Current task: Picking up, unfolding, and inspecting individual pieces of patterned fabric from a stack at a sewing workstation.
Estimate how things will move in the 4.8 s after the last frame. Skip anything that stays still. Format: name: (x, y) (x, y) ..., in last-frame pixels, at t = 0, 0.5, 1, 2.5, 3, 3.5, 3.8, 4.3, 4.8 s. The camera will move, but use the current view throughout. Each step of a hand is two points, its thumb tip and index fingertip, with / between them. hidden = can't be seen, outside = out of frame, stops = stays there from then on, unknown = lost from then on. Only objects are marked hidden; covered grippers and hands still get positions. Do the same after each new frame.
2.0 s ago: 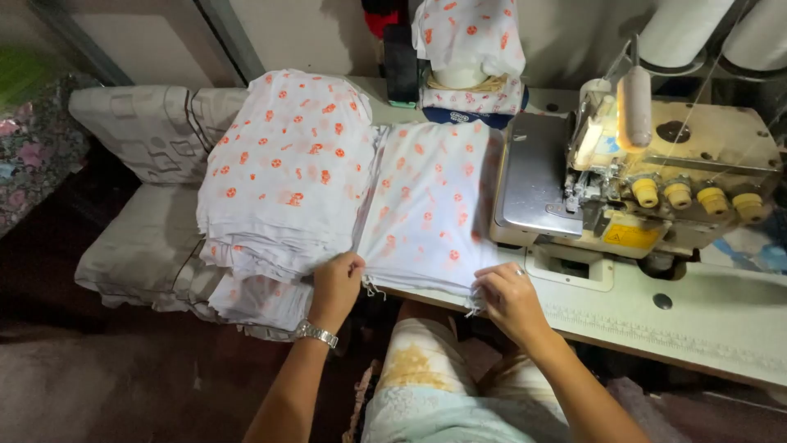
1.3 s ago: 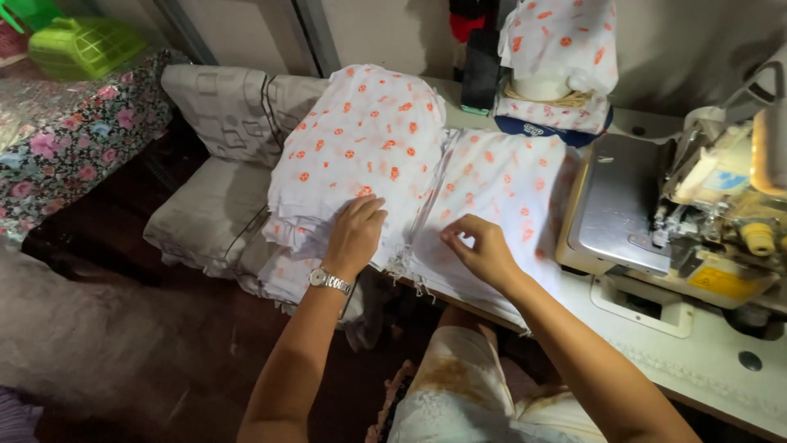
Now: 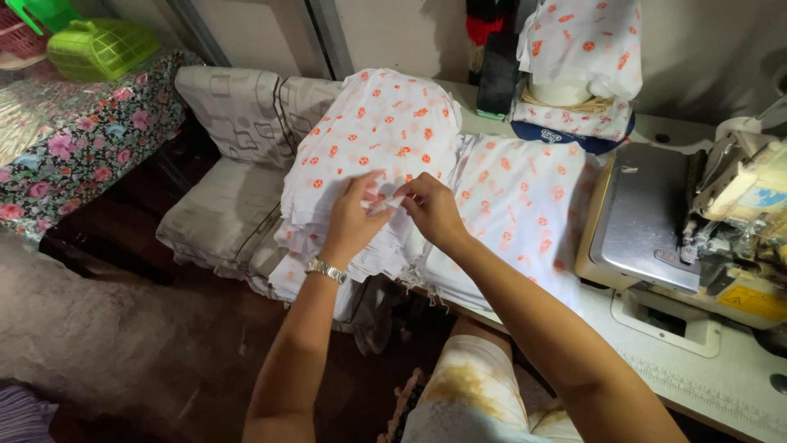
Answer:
white fabric piece with orange print: (379, 145) (375, 148) (352, 147) (364, 157) (373, 151) stops
left hand: (392, 215)/(380, 173) (363, 171)/(376, 163) (257, 140)/(273, 132) (251, 158)/(242, 164) (375, 217)/(378, 203) (373, 222)/(383, 221) (377, 218)/(380, 221) (371, 203)/(374, 199) (363, 188)/(350, 165)
right hand: (402, 200)/(398, 194) (389, 225)/(380, 208) (395, 233)/(381, 218) (400, 239)/(380, 214) (400, 238)/(379, 212) (412, 224)/(407, 195) (413, 222)/(409, 200) (393, 208)/(392, 192) (384, 202)/(381, 199)

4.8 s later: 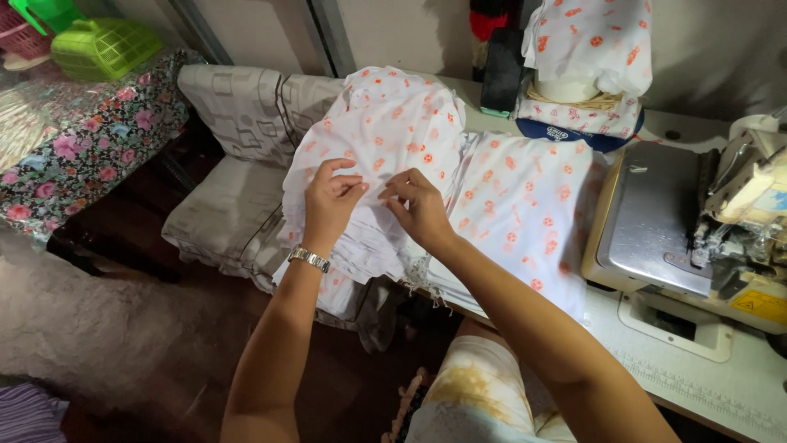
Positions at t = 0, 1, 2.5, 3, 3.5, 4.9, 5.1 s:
white fabric piece with orange print: (375, 145) (375, 142) (340, 137) (609, 274) (648, 314) (620, 310) (733, 351)
left hand: (364, 188)/(351, 164) (367, 197)/(356, 161) outside (599, 151)/(613, 144) (742, 224)/(775, 219) (766, 172)/outside outside
right hand: (385, 201)/(382, 199) (379, 184)/(381, 182) (481, 386)/(437, 360) outside (683, 320)/(694, 303) outside (608, 430)/(601, 423)

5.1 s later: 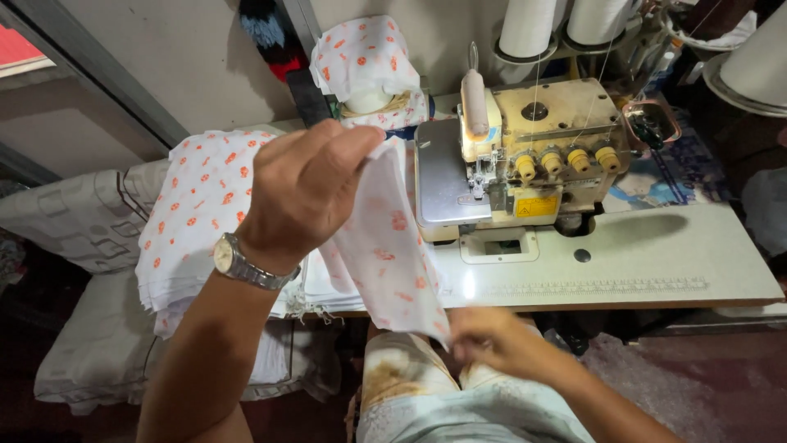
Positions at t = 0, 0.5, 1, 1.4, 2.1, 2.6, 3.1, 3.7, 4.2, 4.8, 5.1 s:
white fabric piece with orange print: (387, 246) (387, 255) (380, 243) (393, 256) (395, 276) (398, 270) (391, 258) (421, 255) (432, 282) (445, 270) (445, 256)
left hand: (373, 147)/(374, 134) (360, 150)/(372, 148) (328, 126)/(335, 117) (374, 172)/(381, 169) (378, 179)/(385, 181) (376, 183)/(385, 179) (370, 176)/(377, 164) (321, 173)/(330, 170) (318, 226)/(333, 225) (461, 176)/(462, 182) (465, 182)/(467, 178)
right hand: (461, 350)/(453, 347) (425, 289)/(424, 282) (441, 346)/(443, 342) (482, 305)/(477, 292) (431, 298)/(440, 286) (448, 263)/(432, 261) (439, 282)/(445, 282) (505, 249)/(501, 251) (515, 327)/(520, 321) (504, 311)/(509, 298) (485, 252)/(501, 236)

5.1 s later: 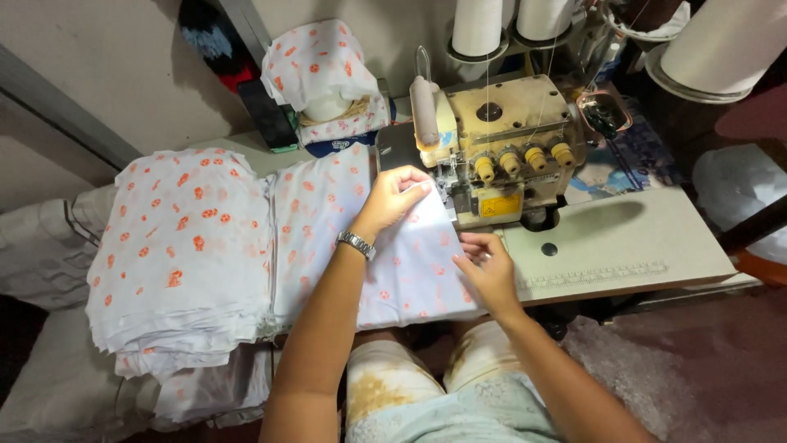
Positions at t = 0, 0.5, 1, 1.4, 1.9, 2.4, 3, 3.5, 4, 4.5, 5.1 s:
white fabric piece with orange print: (416, 265) (414, 266) (417, 263) (420, 266) (421, 266) (420, 266) (419, 274) (416, 269) (408, 263) (407, 269) (382, 283)
left hand: (429, 188)/(431, 183) (427, 190)/(427, 187) (424, 184)/(425, 183) (432, 186)/(436, 186) (431, 187)/(436, 184) (430, 185)/(433, 184) (439, 203)/(428, 202) (429, 225)/(430, 206) (429, 220)/(428, 199) (410, 262)/(378, 234) (312, 261)/(301, 237)
right hand: (455, 257)/(470, 238) (446, 248)/(456, 244) (454, 249)/(459, 248) (459, 250)/(467, 241) (459, 255)/(470, 245) (461, 255)/(477, 246) (452, 280)/(463, 275) (449, 287)/(460, 283) (457, 276)/(467, 272) (443, 311)/(440, 299) (449, 335)/(434, 328)

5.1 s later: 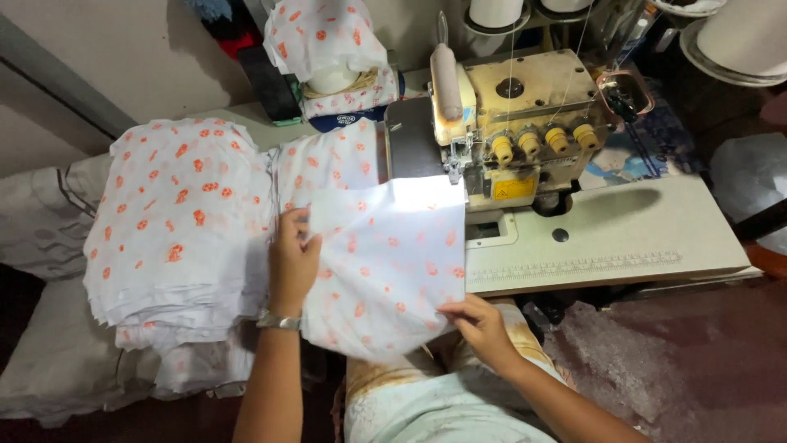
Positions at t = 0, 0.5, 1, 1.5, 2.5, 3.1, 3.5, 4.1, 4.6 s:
white fabric piece with orange print: (387, 265) (400, 259) (397, 260) (395, 257) (389, 252) (386, 248) (389, 246) (401, 274) (404, 272)
left hand: (316, 241)/(305, 215) (452, 378)/(442, 339) (406, 324)/(418, 314) (383, 281)/(389, 278) (358, 276)/(360, 271) (363, 283)/(367, 273) (376, 289)/(372, 279) (451, 375)/(444, 381) (466, 375)/(456, 383)
right hand: (453, 319)/(439, 311) (443, 319)/(430, 326) (444, 329)/(442, 311) (392, 295)/(394, 284) (365, 292)/(367, 297) (369, 276)/(371, 276) (371, 279)/(375, 280) (450, 240)/(466, 225) (453, 239)/(465, 235)

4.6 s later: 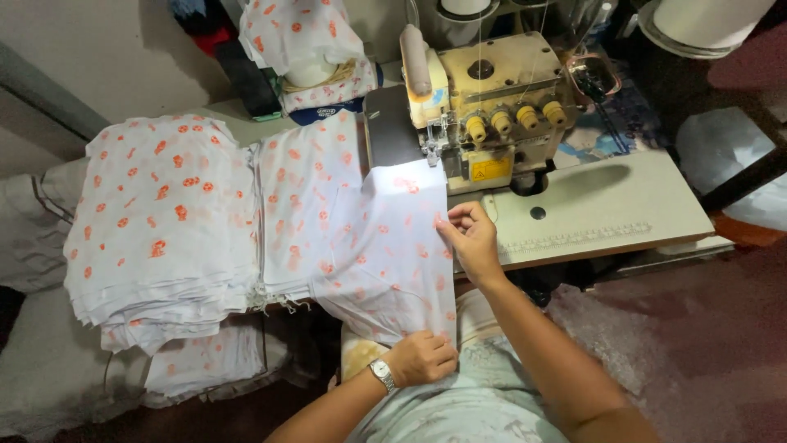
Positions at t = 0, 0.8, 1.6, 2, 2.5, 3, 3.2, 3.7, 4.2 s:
white fabric piece with orange print: (391, 256) (394, 255) (394, 257) (396, 256) (396, 254) (392, 254) (391, 254) (404, 234) (411, 224)
left hand: (456, 354)/(447, 362) (461, 352)/(449, 363) (460, 364)/(447, 372) (460, 365)/(446, 374) (456, 366)/(444, 375) (387, 359)/(393, 353) (383, 344)/(388, 337) (382, 226)/(385, 223) (392, 186)/(392, 186)
right hand: (438, 221)/(450, 216) (436, 203)/(438, 217) (447, 263)/(445, 261) (455, 281)/(453, 279) (456, 280)/(463, 281) (462, 282)/(446, 274) (455, 281)/(447, 272) (451, 280)/(450, 277) (448, 279)/(450, 275)

